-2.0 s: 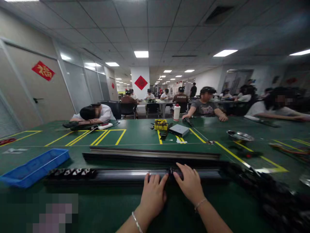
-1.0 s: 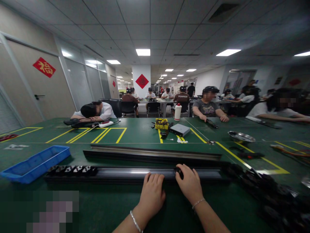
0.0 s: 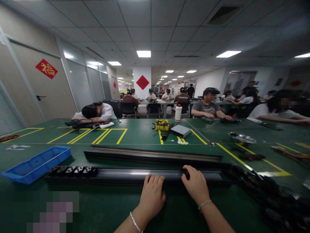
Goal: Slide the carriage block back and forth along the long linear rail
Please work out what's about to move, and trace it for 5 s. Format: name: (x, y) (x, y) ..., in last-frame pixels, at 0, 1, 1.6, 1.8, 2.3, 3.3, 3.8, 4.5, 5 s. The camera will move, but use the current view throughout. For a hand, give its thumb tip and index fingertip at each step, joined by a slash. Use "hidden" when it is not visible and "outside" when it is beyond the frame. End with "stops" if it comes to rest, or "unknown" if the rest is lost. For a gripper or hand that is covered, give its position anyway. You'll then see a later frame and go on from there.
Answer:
black carriage block: (186, 173) (187, 172) (189, 172) (191, 171) (191, 171) (194, 172) (196, 171) stops
right hand: (186, 175)/(183, 169) (186, 173)/(184, 169) (189, 173)/(187, 168) (189, 173)/(189, 165) (190, 173)/(190, 165) (194, 173)/(192, 164) (196, 173)/(194, 163) (196, 173)/(194, 164) (199, 173)/(196, 165)

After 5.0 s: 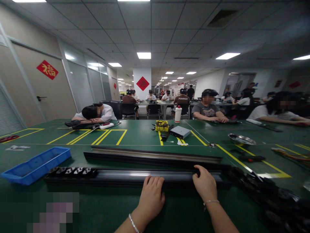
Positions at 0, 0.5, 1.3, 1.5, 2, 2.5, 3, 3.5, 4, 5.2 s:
black carriage block: (198, 172) (203, 172) (206, 172) (206, 172) (210, 173) (213, 173) (217, 173) (223, 174) (228, 175) (243, 181)
right hand: (198, 174)/(195, 167) (203, 174)/(201, 166) (206, 174)/(205, 167) (206, 174)/(205, 167) (210, 174)/(207, 168) (214, 174)/(212, 167) (217, 174)/(216, 167) (220, 174)/(222, 169) (224, 174)/(228, 170) (243, 183)/(245, 176)

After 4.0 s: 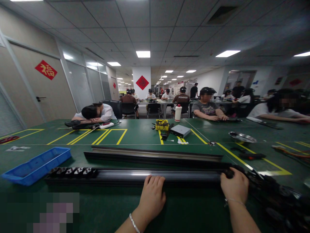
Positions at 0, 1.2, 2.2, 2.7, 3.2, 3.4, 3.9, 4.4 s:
black carriage block: (229, 173) (244, 179) hidden hidden hidden hidden hidden hidden
black carriage block: (93, 172) (93, 172) (95, 173) (97, 172) (96, 173) (97, 173) (97, 173) (101, 173)
left hand: (162, 191)/(166, 181) (163, 192)/(166, 181) (99, 175)/(96, 169) (100, 174)/(98, 168) (99, 173)/(94, 168) (100, 173)/(95, 169) (102, 171)/(95, 169) (106, 170)/(100, 171)
right hand: (225, 173)/(229, 168) (244, 181)/(245, 174) (206, 172)/(203, 168) stops

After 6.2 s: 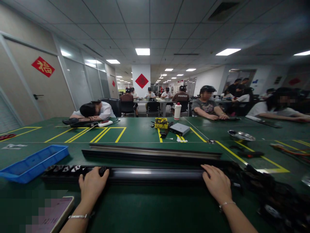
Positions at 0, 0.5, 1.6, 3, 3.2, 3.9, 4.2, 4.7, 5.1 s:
black carriage block: (103, 171) (108, 171) (114, 171) (120, 172) (122, 172) (125, 171) (128, 171) (129, 171) (131, 171)
left hand: (107, 170)/(102, 172) (113, 170)/(108, 172) (118, 171)/(113, 173) (122, 173)/(120, 172) (123, 173)/(121, 172) (125, 175)/(124, 171) (127, 177)/(127, 171) (128, 177)/(128, 171) (130, 179)/(130, 170)

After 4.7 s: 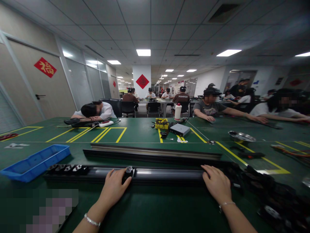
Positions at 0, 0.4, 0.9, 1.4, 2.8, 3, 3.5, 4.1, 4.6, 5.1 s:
black carriage block: (129, 171) (132, 171) (132, 170) (139, 171) (146, 171) (147, 172) (150, 171) (152, 171) (155, 171) (159, 172)
left hand: (129, 177)/(129, 170) (131, 179)/(131, 170) (129, 174)/(129, 172) (133, 178)/(136, 172) (141, 184)/(142, 172) (141, 184)/(143, 172) (142, 185)/(145, 172) (145, 188)/(148, 172) (149, 186)/(151, 173) (152, 187)/(155, 172)

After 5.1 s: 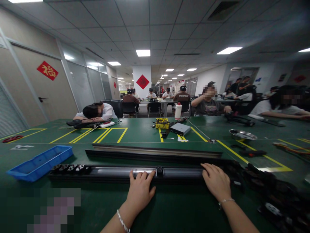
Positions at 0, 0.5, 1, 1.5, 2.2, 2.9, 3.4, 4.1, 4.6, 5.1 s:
black carriage block: (160, 171) (161, 171) (160, 171) (162, 170) (166, 171) (167, 171) (173, 172) (176, 171) (180, 172) (180, 172)
left hand: (153, 185)/(155, 171) (153, 186)/(155, 171) (155, 186)/(155, 171) (157, 186)/(157, 171) (160, 188)/(161, 172) (162, 188)/(163, 172) (168, 188)/(168, 172) (173, 188)/(172, 173) (177, 189)/(176, 172) (178, 189)/(176, 173)

